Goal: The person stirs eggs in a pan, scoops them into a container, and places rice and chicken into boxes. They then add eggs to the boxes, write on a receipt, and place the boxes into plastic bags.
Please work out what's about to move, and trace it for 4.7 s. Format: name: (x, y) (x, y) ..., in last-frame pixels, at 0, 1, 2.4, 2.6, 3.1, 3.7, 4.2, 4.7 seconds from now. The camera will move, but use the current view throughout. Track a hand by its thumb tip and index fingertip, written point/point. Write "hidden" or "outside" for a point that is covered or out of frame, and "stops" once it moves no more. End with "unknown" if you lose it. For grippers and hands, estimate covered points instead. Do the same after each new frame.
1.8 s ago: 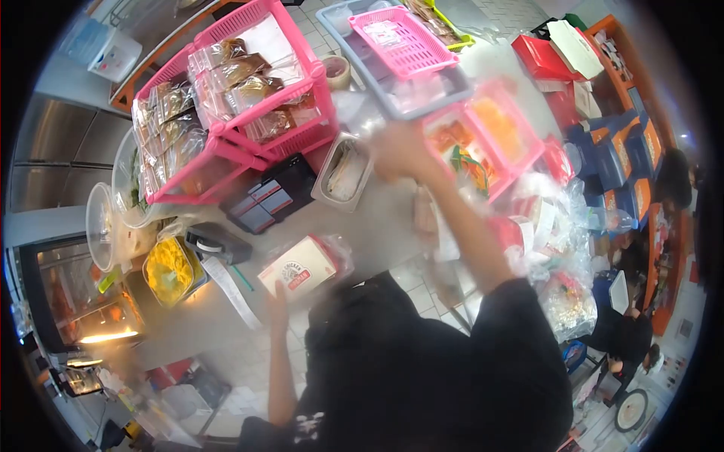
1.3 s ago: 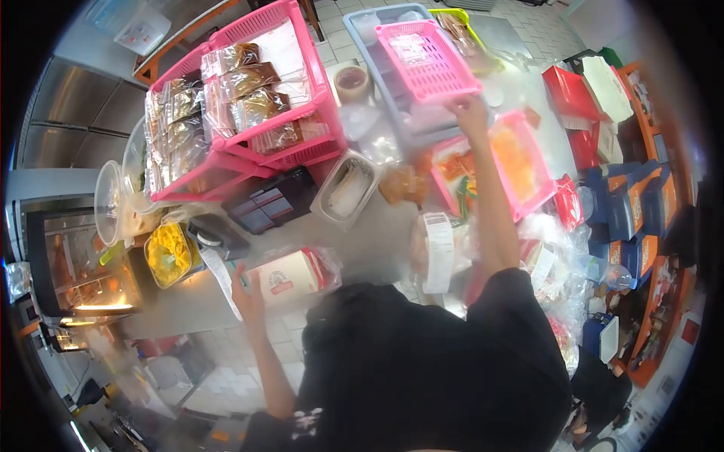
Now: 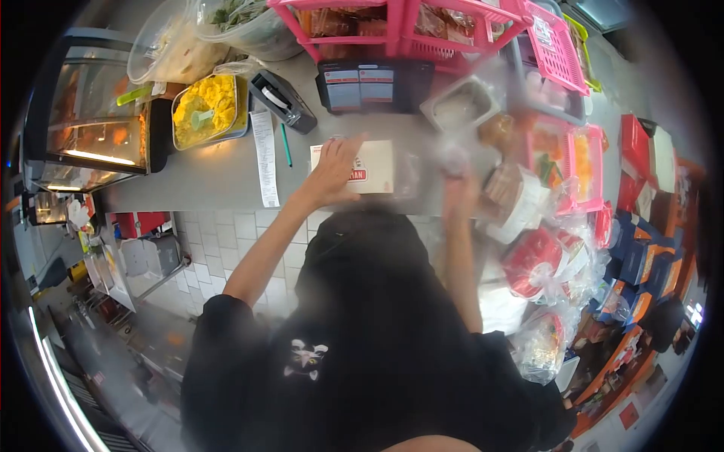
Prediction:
cream and red printed takeout box: (360, 167) (350, 172) (344, 141) (286, 82) (226, 160) (350, 176) stops
clear plastic bag: (404, 169) (359, 173) (354, 108) (281, 70) (213, 162) (348, 183) (348, 177) (343, 177)
left hand: (359, 198)/(366, 137) (304, 167)/(304, 173) (325, 92)/(322, 74) (229, 59)/(212, 40) (161, 149)/(173, 144) (347, 173)/(347, 163) (341, 179)/(331, 178) (346, 175)/(331, 178)
right hand: (469, 167)/(456, 154) (406, 173)/(406, 180) (387, 104)/(373, 118) (303, 236)/(304, 240) (353, 139)/(352, 109) (456, 102)/(455, 102) (472, 103)/(469, 102) (457, 101)/(459, 102)

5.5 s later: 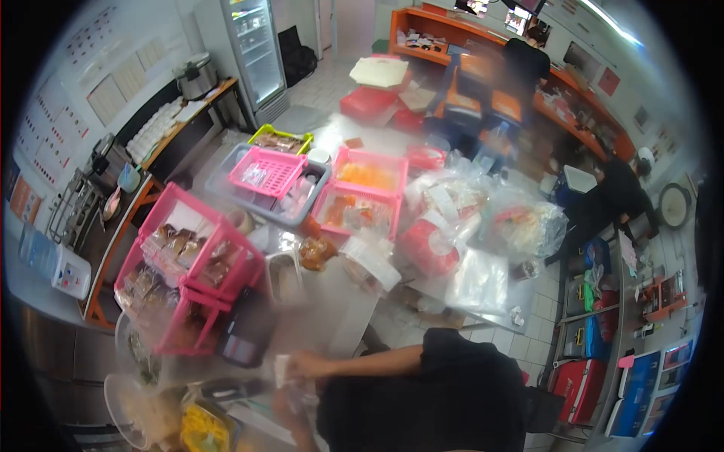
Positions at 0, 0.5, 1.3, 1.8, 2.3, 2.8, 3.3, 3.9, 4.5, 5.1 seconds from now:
long white paper receipt: (260, 421) (260, 421) (260, 421) (260, 421) (260, 421) (260, 421) (260, 421) (268, 423) outside (246, 440)
left hand: (299, 392)/(292, 387) (291, 388)/(293, 393) (285, 394)/(276, 387) (288, 390)/(282, 384) (290, 386)/(290, 388) (287, 386)/(290, 387) (292, 395)/(287, 382) (236, 410)/(237, 413) outside (259, 421)/(258, 423)
right hand: (289, 376)/(292, 375) (303, 384)/(301, 385) (288, 379)/(283, 378) (298, 382)/(302, 385) (295, 386)/(298, 386) (291, 385)/(294, 382) (288, 368)/(288, 366) (276, 340)/(281, 333) (241, 390)/(249, 390) (241, 429)/(215, 416)

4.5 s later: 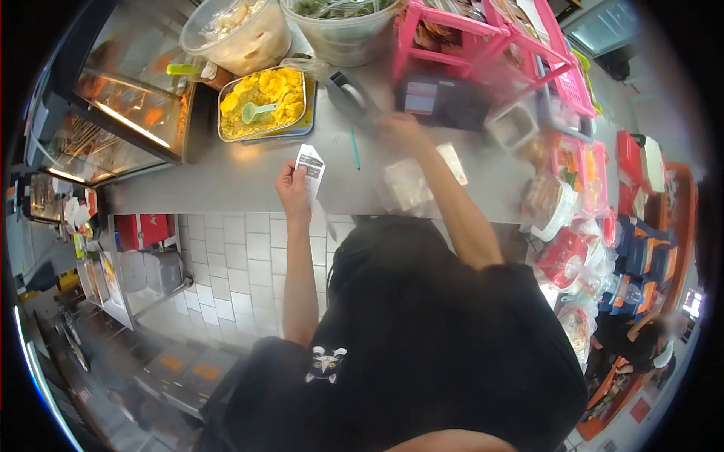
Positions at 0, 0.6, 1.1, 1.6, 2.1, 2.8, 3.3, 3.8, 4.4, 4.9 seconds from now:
cream and red printed takeout box: (427, 175) (427, 175) (427, 175) (426, 186) (428, 178) (415, 183) (426, 179) (462, 187) (517, 196) hidden
clear plastic bag: (419, 179) (419, 179) (419, 179) (420, 189) (423, 180) (411, 184) (420, 182) (458, 189) (517, 196) hidden
long white paper receipt: (310, 177) (366, 152) (405, 143) (412, 172) (433, 166) (411, 172) (420, 168) (451, 186) (533, 201) hidden
left hand: (301, 163)/(306, 165) (383, 156)/(374, 156) (383, 161)/(378, 157) (380, 196)/(384, 190) (386, 207)/(388, 202) (382, 202)/(378, 199) (391, 202)/(393, 199) (437, 205)/(447, 172) (362, 234)/(361, 237) (228, 293)/(233, 291)
right hand: (377, 118)/(378, 126) (381, 140)/(370, 100) (440, 123)/(444, 117) (454, 161)/(451, 159) (362, 120)/(370, 118) (441, 136)/(440, 139) (423, 194)/(433, 190) (452, 211)/(469, 210) (389, 218)/(388, 216) (192, 227)/(194, 226)

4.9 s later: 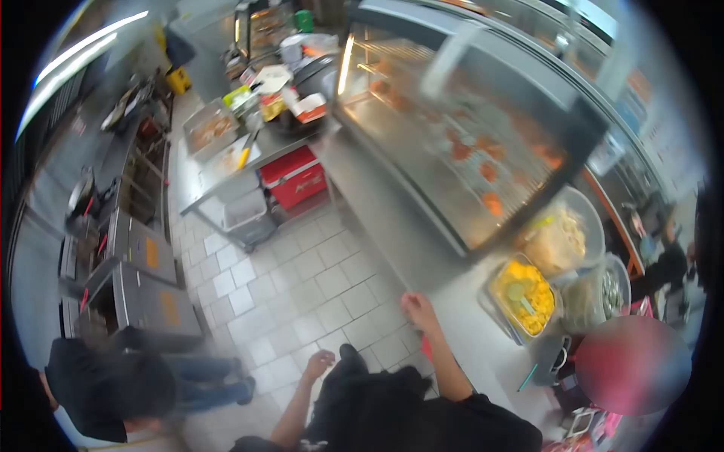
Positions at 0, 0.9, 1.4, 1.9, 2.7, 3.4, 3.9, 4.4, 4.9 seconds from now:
red and white open takeout box: hidden hidden hidden hidden (500, 359) (439, 397) (467, 316) (447, 239) (406, 216)
left hand: (333, 354)/(334, 354) (295, 236)/(296, 239) (341, 257)/(343, 258) (403, 298)/(404, 298) (490, 322)/(495, 318) (488, 316)/(492, 312) (372, 285)/(381, 283) (255, 230)/(257, 232) (256, 220)/(255, 220)
right hand: (405, 300)/(404, 300) (345, 275)/(347, 278) (374, 286)/(374, 289) (425, 354)/(424, 351) (483, 352)/(495, 358) (416, 394)/(425, 406) (424, 339)/(437, 322) (398, 239)/(405, 236) (353, 216)/(360, 211)

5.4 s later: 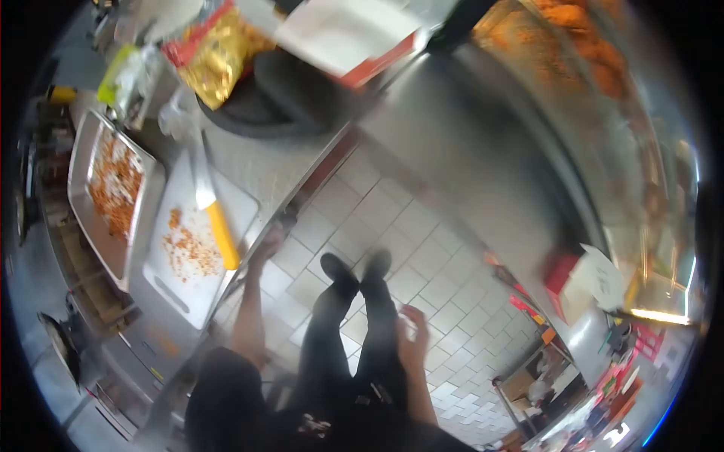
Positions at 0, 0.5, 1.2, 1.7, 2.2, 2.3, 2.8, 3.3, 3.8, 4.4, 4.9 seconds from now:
red and white open takeout box: (581, 284) (581, 284) (568, 266) (575, 279) (579, 285) (579, 285) (587, 292) (592, 302) (592, 302) (577, 292) (591, 298)
paper-wrapped rice ball: (273, 236) (509, 329) (568, 270) (579, 285) (572, 279) (571, 278) (564, 271) stops
piece of fried chicken: hidden hidden hidden hidden hidden hidden hidden (661, 199) (589, 302) (582, 304) (582, 304)
crumpled clear plastic sheet: (178, 114) (178, 114) (176, 92) (179, 125) (333, 106) (511, 160) (673, 247) (656, 186) (571, 273) (277, 167) hidden
left hand: (279, 245)/(276, 234) (493, 352)/(507, 311) (183, 104)/(193, 89) (168, 128)/(161, 130) (529, 132)/(490, 76) (659, 316)/(659, 268) (680, 295)/(690, 275) (673, 219)/(675, 200) (602, 326)/(616, 315) (339, 241)/(319, 224) (440, 171)/(437, 164)
right hand: (398, 323)/(405, 310) (505, 332)/(518, 309) (564, 262)/(564, 260) (581, 269)/(586, 278) (658, 263)/(651, 289) (661, 261)/(655, 280) (580, 329)/(584, 315) (550, 353)/(549, 342) (553, 358)/(550, 349) (566, 331)/(561, 324) unknown

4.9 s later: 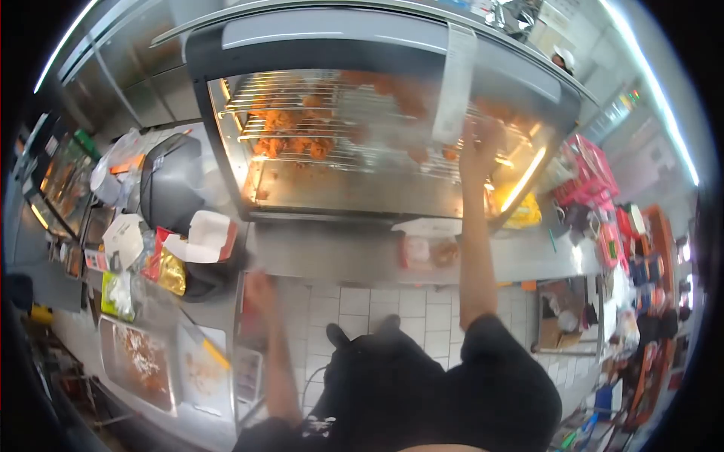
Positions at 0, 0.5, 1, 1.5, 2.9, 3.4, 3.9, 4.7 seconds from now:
red and white open takeout box: (429, 247) (429, 247) (432, 247) (416, 250) (506, 262) (511, 259) stops
paper-wrapped rice ball: (416, 250) (416, 250) (414, 250) (412, 250) (497, 255) stops
piece of fried chicken: (446, 253) (446, 253) (437, 254) (430, 256) (510, 262) stops
long white order receipt: (455, 85) (455, 85) (480, 137) (523, 269) (535, 251) stops
left hand: (261, 272)/(262, 270) (422, 186)/(373, 170) (490, 258)/(492, 228) (400, 255)/(388, 247) (493, 257)/(489, 261) unknown
right hand: (464, 124)/(480, 126) (465, 112)/(486, 106) (478, 144)/(479, 128) (524, 270)/(533, 263) (557, 237)/(556, 234) unknown

